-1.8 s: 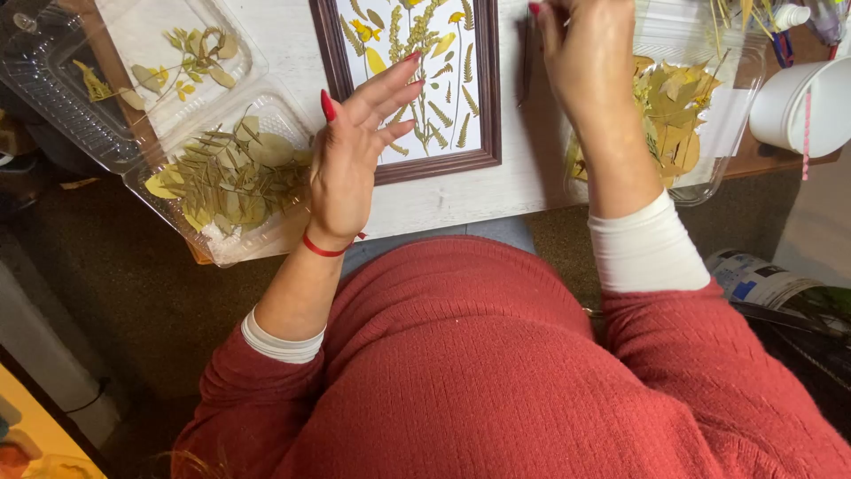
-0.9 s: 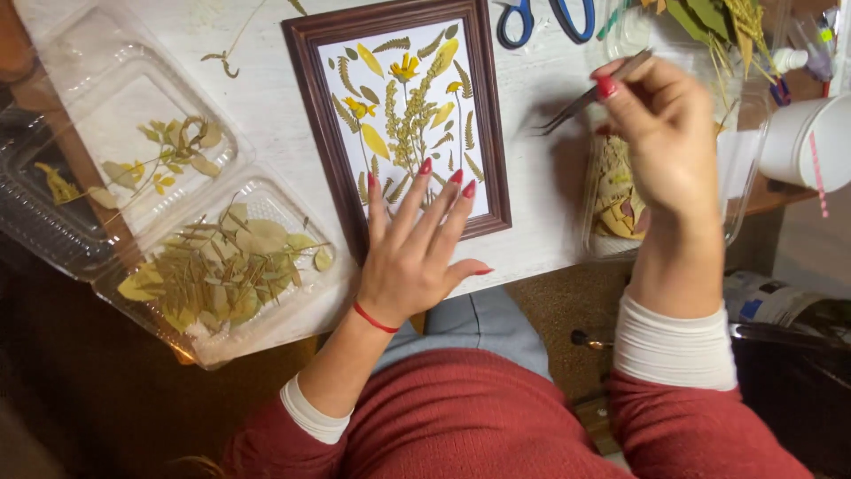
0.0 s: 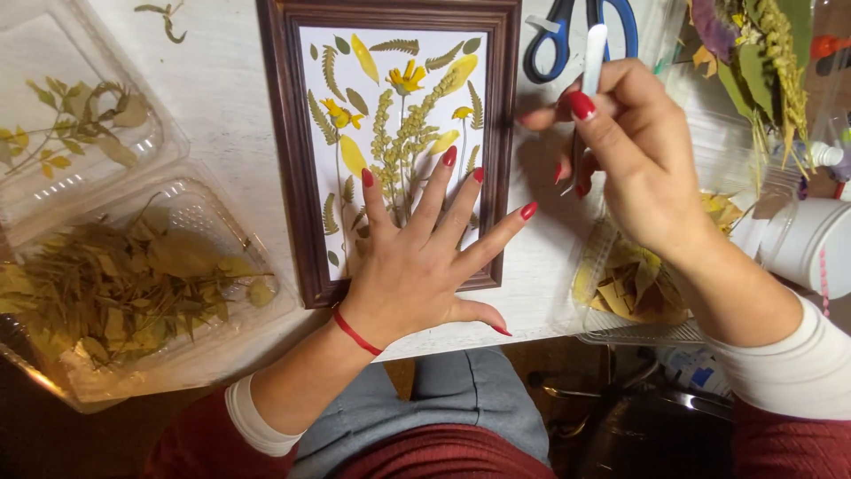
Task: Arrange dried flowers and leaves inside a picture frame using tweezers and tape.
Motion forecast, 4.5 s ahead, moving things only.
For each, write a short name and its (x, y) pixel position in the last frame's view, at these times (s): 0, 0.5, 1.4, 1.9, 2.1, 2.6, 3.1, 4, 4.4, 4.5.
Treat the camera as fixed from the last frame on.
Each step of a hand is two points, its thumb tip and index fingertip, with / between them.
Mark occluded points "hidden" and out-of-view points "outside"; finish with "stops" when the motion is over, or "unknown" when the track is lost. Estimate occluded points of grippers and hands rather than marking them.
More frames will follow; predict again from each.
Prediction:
metal tweezers: (586, 100) (519, 131) (541, 111) (585, 196) (580, 199) (564, 209) (568, 217) (574, 204) stops
left hand: (507, 335)/(526, 215) (506, 330)/(517, 216) (513, 344)/(506, 207) (398, 323)/(471, 237) (403, 323)/(469, 241) (417, 330)/(460, 239) (420, 333)/(467, 239) (400, 324)/(465, 219) (402, 320)/(465, 217) (406, 318)/(468, 218)
right hand: (588, 103)/(578, 106) (520, 147)/(524, 146) (539, 131)/(535, 128) (558, 208)/(572, 175) (553, 207)/(560, 183) (533, 216)/(543, 196) (537, 225)/(549, 224) (545, 214)/(556, 191) (535, 210)/(545, 200) (534, 209)/(547, 203)

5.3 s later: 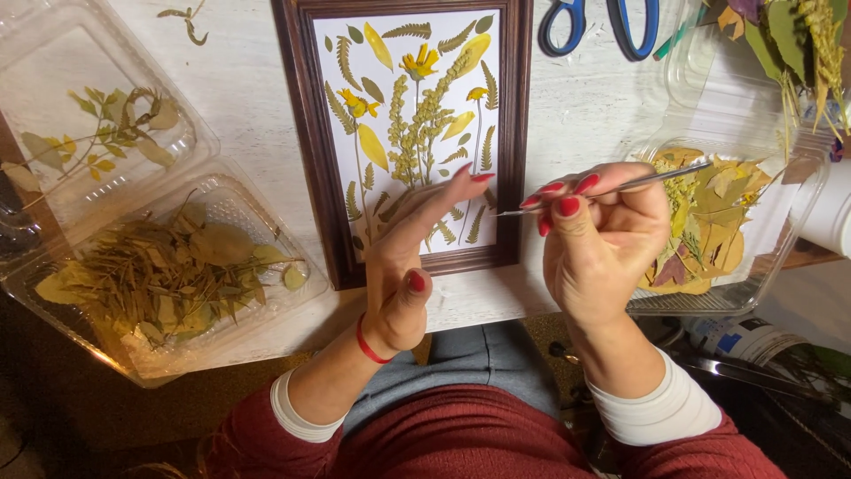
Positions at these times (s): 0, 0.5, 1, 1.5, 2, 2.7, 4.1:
metal tweezers: (608, 189) (674, 101) (656, 76) (588, 62) (565, 58) (561, 62) (575, 76)
left hand: (417, 276)/(463, 180) (490, 175)/(504, 87) (491, 148)/(507, 68) (484, 138)/(507, 68) (484, 142)/(502, 80) (492, 152)/(508, 94) (473, 102)/(493, 83)
right hand: (570, 196)/(591, 196) (628, 108)/(644, 102) (612, 93)/(631, 81) (551, 81)/(567, 67) (530, 82)/(544, 80) (519, 90)/(533, 90) (538, 99)/(551, 94)

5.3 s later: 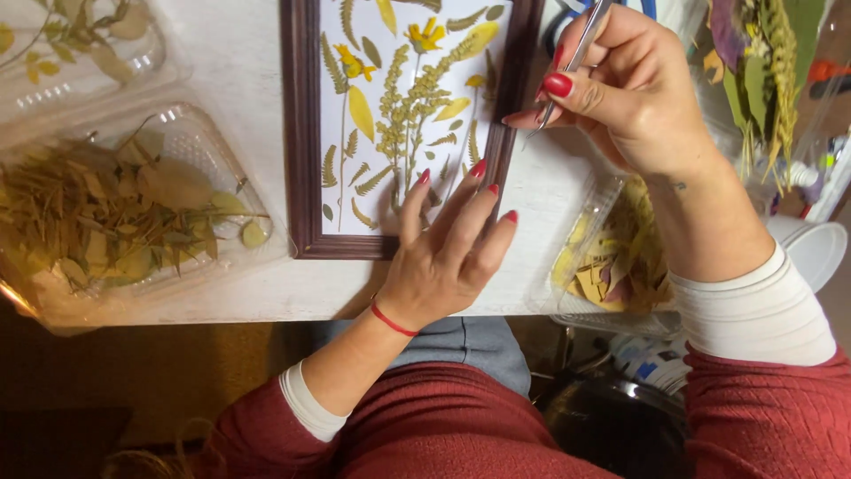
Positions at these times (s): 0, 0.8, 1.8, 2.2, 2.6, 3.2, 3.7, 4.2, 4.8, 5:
metal tweezers: (573, 64) (510, 63) (547, 71) (556, 73) (579, 66) (566, 82) (562, 79) (554, 83) (550, 89) (550, 89)
left hand: (497, 232)/(508, 219) (524, 245)/(514, 188) (466, 138)/(450, 128) (466, 136)/(452, 135) (469, 166)/(457, 156) (469, 206)/(458, 196) (476, 196)/(470, 182) (482, 194)/(466, 185) (480, 196)/(465, 182) (480, 195)/(468, 176)
right hand: (557, 81)/(566, 73) (497, 101)/(494, 86) (539, 92)/(540, 87) (545, 97)/(549, 95) (544, 87)/(554, 75) (527, 99)/(540, 88) (521, 95)/(537, 87) (516, 96)/(532, 97) stops

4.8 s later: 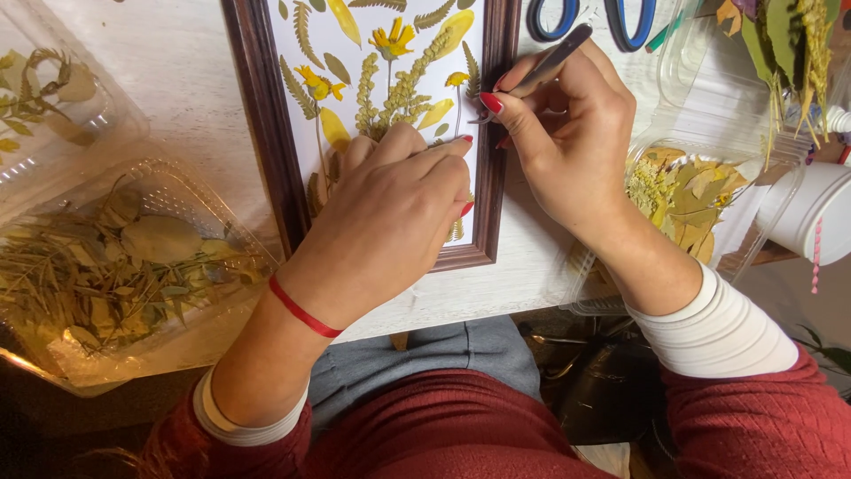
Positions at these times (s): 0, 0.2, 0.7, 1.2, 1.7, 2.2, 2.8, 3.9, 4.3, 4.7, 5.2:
metal tweezers: (536, 76) (536, 76) (539, 73) (537, 77) (535, 81) (532, 84) (575, 106) (630, 102) (527, 102) (482, 107) (519, 117)
left hand: (471, 209)/(453, 194) (471, 207)/(456, 187) (465, 210)/(452, 198) (465, 202)/(447, 198) (467, 205)/(447, 204) (465, 213)/(452, 201) (465, 192)/(453, 178) (405, 276)/(399, 268) (400, 270)/(391, 263) (398, 268)/(388, 258) (424, 265)/(412, 252)
right hand: (493, 93)/(513, 92) (494, 93)/(512, 86) (497, 92)/(516, 89) (492, 91)/(512, 93) (493, 98)/(512, 100) (494, 96)/(513, 98) (557, 136)/(601, 79) (642, 109)/(643, 106) (505, 141)/(524, 121) (465, 143)/(480, 121) (497, 147)/(514, 126)

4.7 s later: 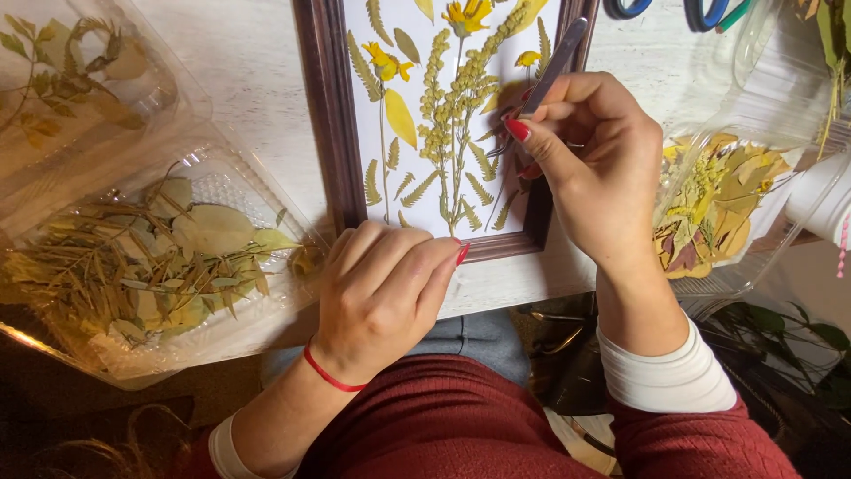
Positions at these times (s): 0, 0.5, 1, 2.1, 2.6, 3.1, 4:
metal tweezers: (543, 88) (582, 99) (647, 155) (658, 166) (670, 168) (654, 56) (636, 67)
small dried fern leaf: (492, 162) (502, 161) (536, 183) (530, 185) (550, 186) (546, 128) (530, 127)
left hand: (454, 252)/(449, 243) (481, 249)/(471, 236) (523, 262)/(560, 226) (522, 216)/(503, 191) (532, 219)/(515, 191) (548, 246)/(530, 197) (575, 259)/(552, 163)
right hand: (521, 125)/(539, 102) (555, 130)/(576, 109) (617, 166)/(639, 169) (634, 178)/(642, 162) (639, 175)/(648, 180) (618, 87)/(661, 63) (588, 91)/(632, 79)

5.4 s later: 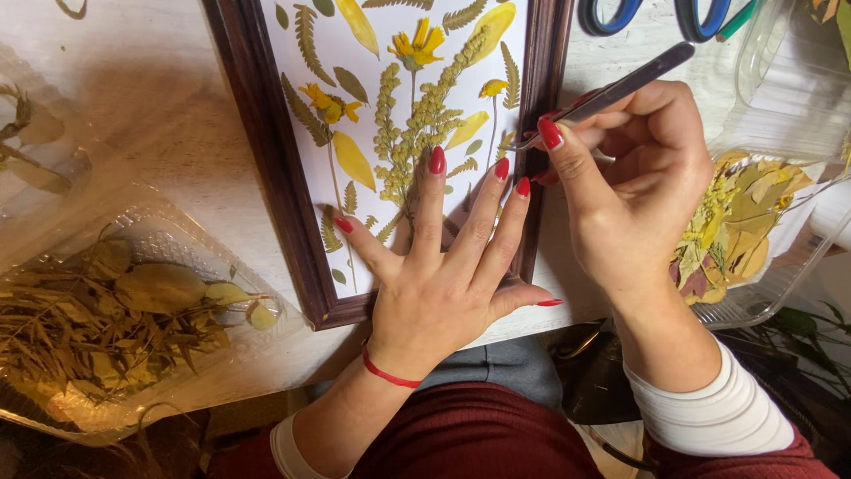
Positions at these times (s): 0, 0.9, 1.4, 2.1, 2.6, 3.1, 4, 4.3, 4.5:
metal tweezers: (602, 100) (541, 188) (506, 202) (500, 199) (498, 199) (569, 189) (669, 200) (730, 192) (716, 192)
left hand: (562, 297)/(516, 187) (550, 297)/(505, 194) (559, 326)/(498, 192) (557, 321)/(496, 192) (555, 313)/(497, 193) (554, 313)/(497, 196) (553, 343)/(532, 224) (545, 364)/(511, 264) (553, 362)/(512, 248)
right hand: (553, 125)/(604, 109) (526, 210)/(532, 186) (495, 217)/(501, 158) (496, 220)/(500, 161) (495, 219)/(499, 159) (556, 197)/(567, 211) (659, 207)/(653, 216) (732, 198)/(711, 202) (705, 205)/(690, 210)

